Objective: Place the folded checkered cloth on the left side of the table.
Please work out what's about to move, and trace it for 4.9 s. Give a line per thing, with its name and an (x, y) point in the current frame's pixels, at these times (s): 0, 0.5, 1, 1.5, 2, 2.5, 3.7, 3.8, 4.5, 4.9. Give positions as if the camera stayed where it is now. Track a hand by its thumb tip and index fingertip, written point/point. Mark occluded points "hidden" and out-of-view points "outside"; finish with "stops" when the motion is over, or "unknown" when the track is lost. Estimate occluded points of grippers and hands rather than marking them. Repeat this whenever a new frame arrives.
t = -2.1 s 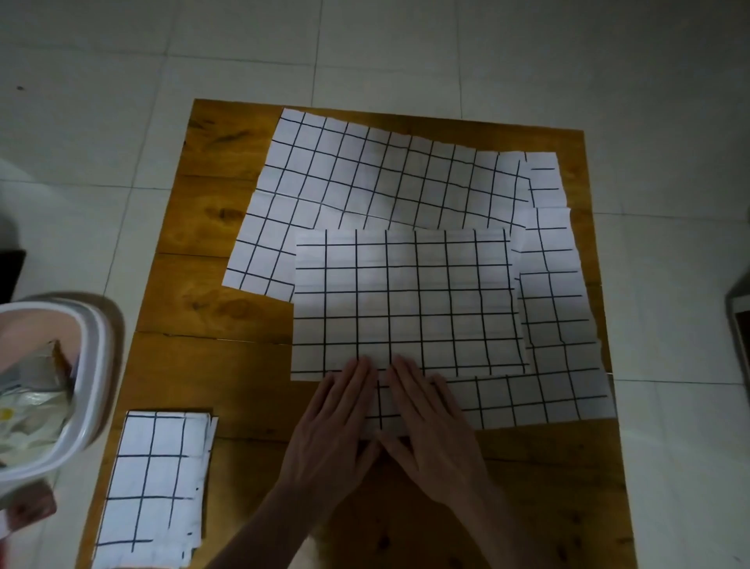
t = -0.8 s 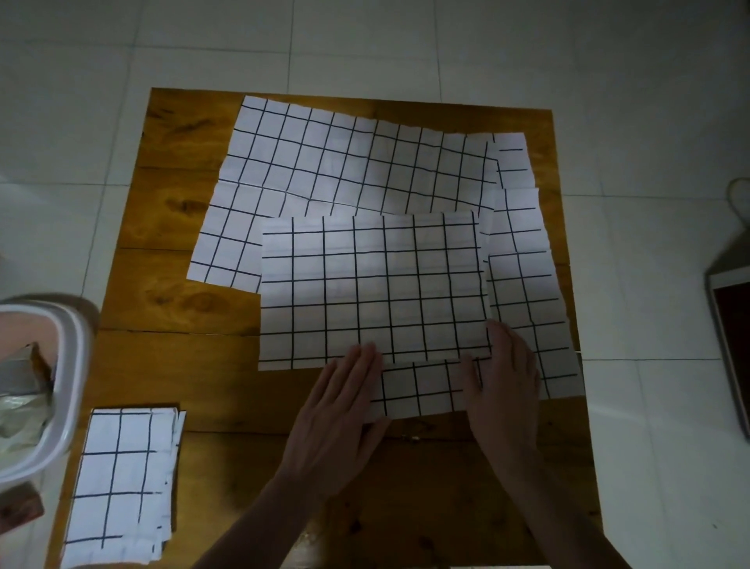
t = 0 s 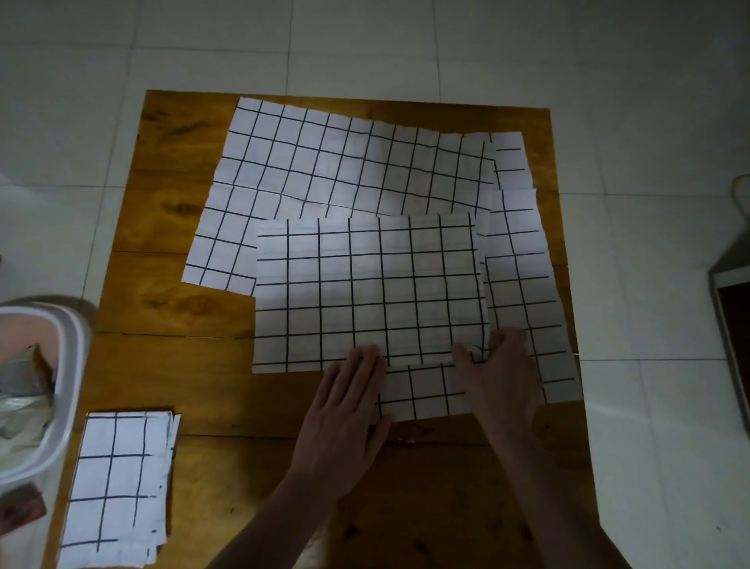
white checkered cloth: (369, 291) (368, 291) (355, 286) (317, 275) (306, 285) (310, 288) (324, 284) (328, 284) (338, 289) (330, 291)
left hand: (388, 410)/(375, 359) (385, 406)/(379, 360) (387, 407)/(377, 356) (288, 383)/(264, 337) (280, 381)/(250, 332) (262, 383)/(252, 338) (301, 392)/(300, 350) (287, 383)/(284, 341) (312, 400)/(304, 353) (308, 400)/(298, 353)
right hand: (452, 344)/(491, 335) (453, 332)/(499, 318) (439, 322)/(432, 319) (309, 344)/(311, 304) (264, 350)/(270, 320) (263, 365)/(280, 317) (332, 349)/(340, 323) (328, 358)/(335, 327) (308, 399)/(320, 346) (349, 384)/(359, 333)

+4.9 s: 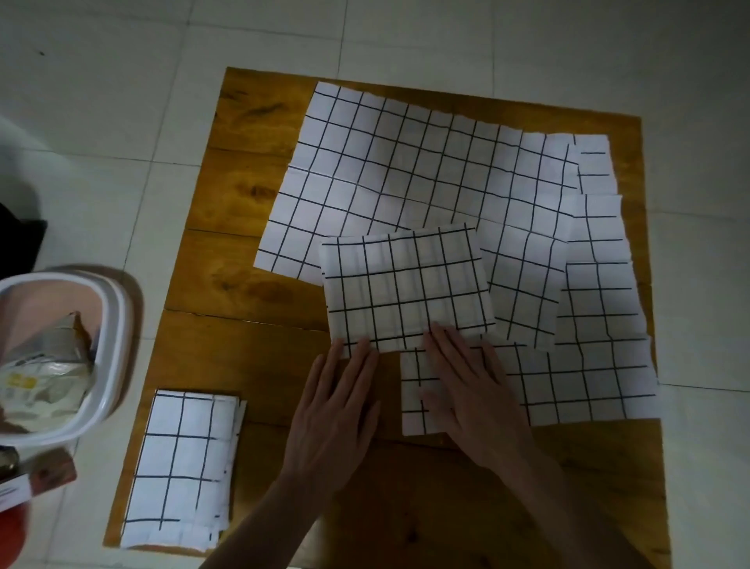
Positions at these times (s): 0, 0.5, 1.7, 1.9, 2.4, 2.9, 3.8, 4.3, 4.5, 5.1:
white checkered cloth: (407, 290) (404, 291) (404, 290) (404, 290) (403, 290) (370, 286) (360, 297) (363, 300) (364, 304) (351, 307)
left hand: (376, 399)/(367, 350) (371, 402)/(366, 352) (390, 385)/(392, 342) (400, 391)/(394, 343) (411, 400)/(400, 346) (390, 385)/(367, 333) (352, 384)/(350, 349) (344, 371)/(338, 340) (326, 355)/(307, 315) (340, 398)/(331, 350)
right hand: (421, 388)/(431, 336) (446, 378)/(455, 330) (466, 328)/(494, 307) (457, 321)/(490, 308) (452, 314)/(469, 303) (396, 333)/(403, 292) (372, 350)/(364, 314) (400, 328)/(393, 300) (386, 344)/(392, 313) (378, 365)/(384, 326)

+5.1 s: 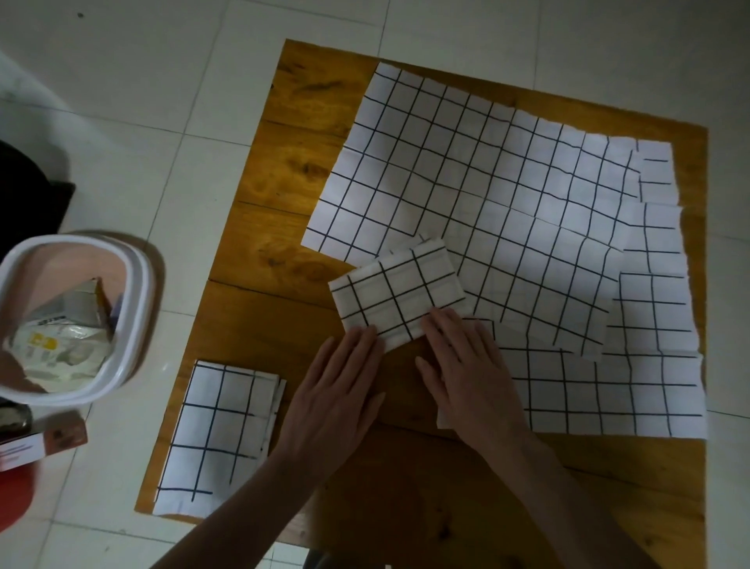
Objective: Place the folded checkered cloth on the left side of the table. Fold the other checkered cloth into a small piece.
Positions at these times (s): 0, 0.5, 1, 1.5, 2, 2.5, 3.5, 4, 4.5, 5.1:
white checkered cloth: (398, 296) (399, 292) (396, 294) (395, 295) (394, 309) (384, 338) (367, 490) (346, 472) (346, 466) (357, 458)
left hand: (381, 386)/(374, 338) (389, 388)/(376, 339) (382, 391)/(365, 338) (377, 387)/(367, 339) (370, 362)/(354, 330) (364, 358)/(344, 337) (324, 467)/(334, 479) (304, 455)/(306, 443) (304, 459)/(307, 448) outside/(305, 469)
right hand: (423, 357)/(430, 318) (382, 385)/(388, 330) (425, 372)/(431, 316) (433, 336)/(432, 304) (401, 294)/(401, 256) (403, 325)/(403, 313) (404, 491)/(405, 493) (380, 471)/(383, 470) (377, 463)/(386, 459) outside/(449, 519)

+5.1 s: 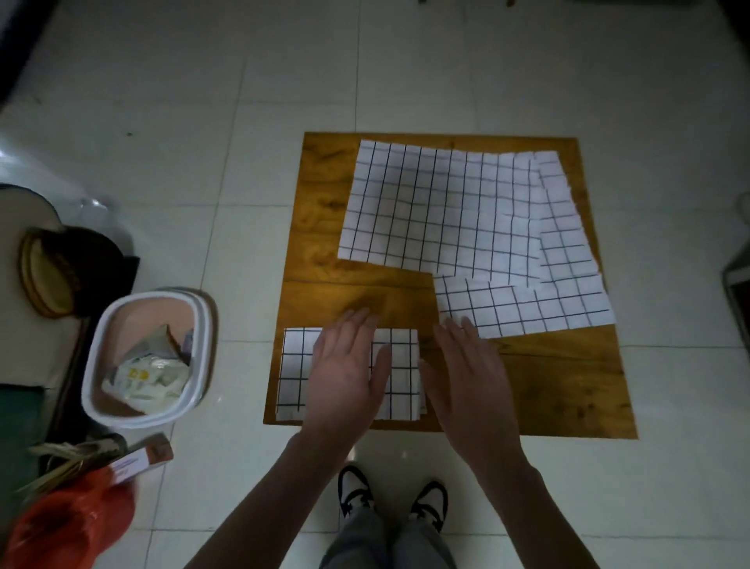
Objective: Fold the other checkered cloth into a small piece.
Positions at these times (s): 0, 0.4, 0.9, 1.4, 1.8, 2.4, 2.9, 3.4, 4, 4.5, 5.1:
left hand: (382, 343)/(374, 317) (518, 351)/(486, 286) outside unknown
right hand: (426, 360)/(441, 325) (667, 388)/(705, 303) outside unknown

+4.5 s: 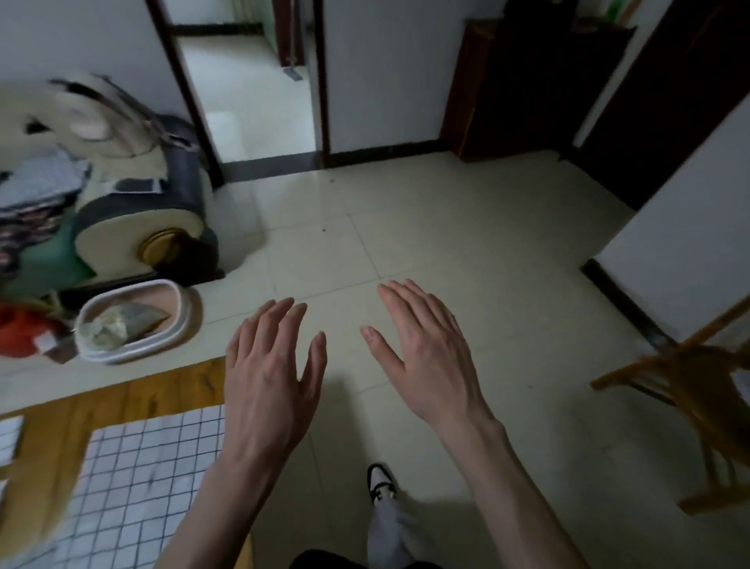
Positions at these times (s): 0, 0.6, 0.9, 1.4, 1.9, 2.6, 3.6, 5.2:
white checkered cloth: (141, 487) (141, 487) (141, 487) (141, 487) (141, 487) (141, 487) (143, 500) (129, 504)
left hand: (318, 337)/(298, 307) (204, 340)/(164, 335) (147, 393)/(103, 400) (52, 479)/(4, 497) (26, 499)/outside (135, 505)/(123, 525) (172, 492)/(154, 515) (103, 550)/(100, 556)
right hand: (370, 324)/(385, 287) (249, 288)/(243, 260) (188, 329)/(177, 305) (83, 413)/(63, 389) (45, 445)/outside (128, 479)/(98, 486) (172, 473)/(150, 470) (117, 459)/(113, 461)

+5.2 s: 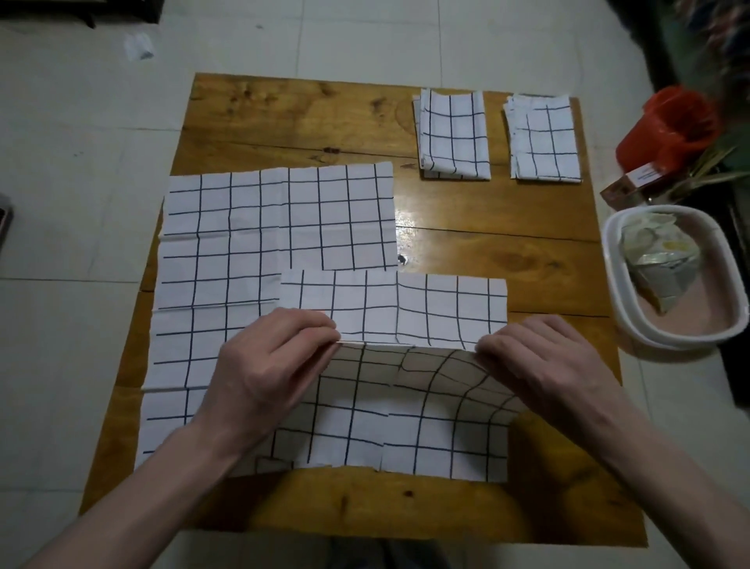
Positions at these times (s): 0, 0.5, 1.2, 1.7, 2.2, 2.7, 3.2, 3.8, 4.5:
white checkered cloth: (396, 364) (443, 243) (418, 336) (420, 335) (421, 335) (423, 336) (423, 335) (427, 337) (437, 340)
left hand: (332, 341)/(330, 332) (294, 249)/(313, 221) (320, 438)/(352, 394) (406, 477)/(399, 404) (395, 456)/(375, 394) (360, 450)/(333, 388) (366, 453)/(331, 390) (423, 454)/(409, 391) (452, 457)/(436, 398)
right hand: (482, 355)/(480, 344) (599, 246)/(591, 225) (541, 437)/(525, 393) (404, 468)/(414, 407) (411, 459)/(430, 398) (494, 446)/(519, 396) (499, 442)/(523, 394) (525, 399)/(572, 373) (539, 390)/(555, 379)

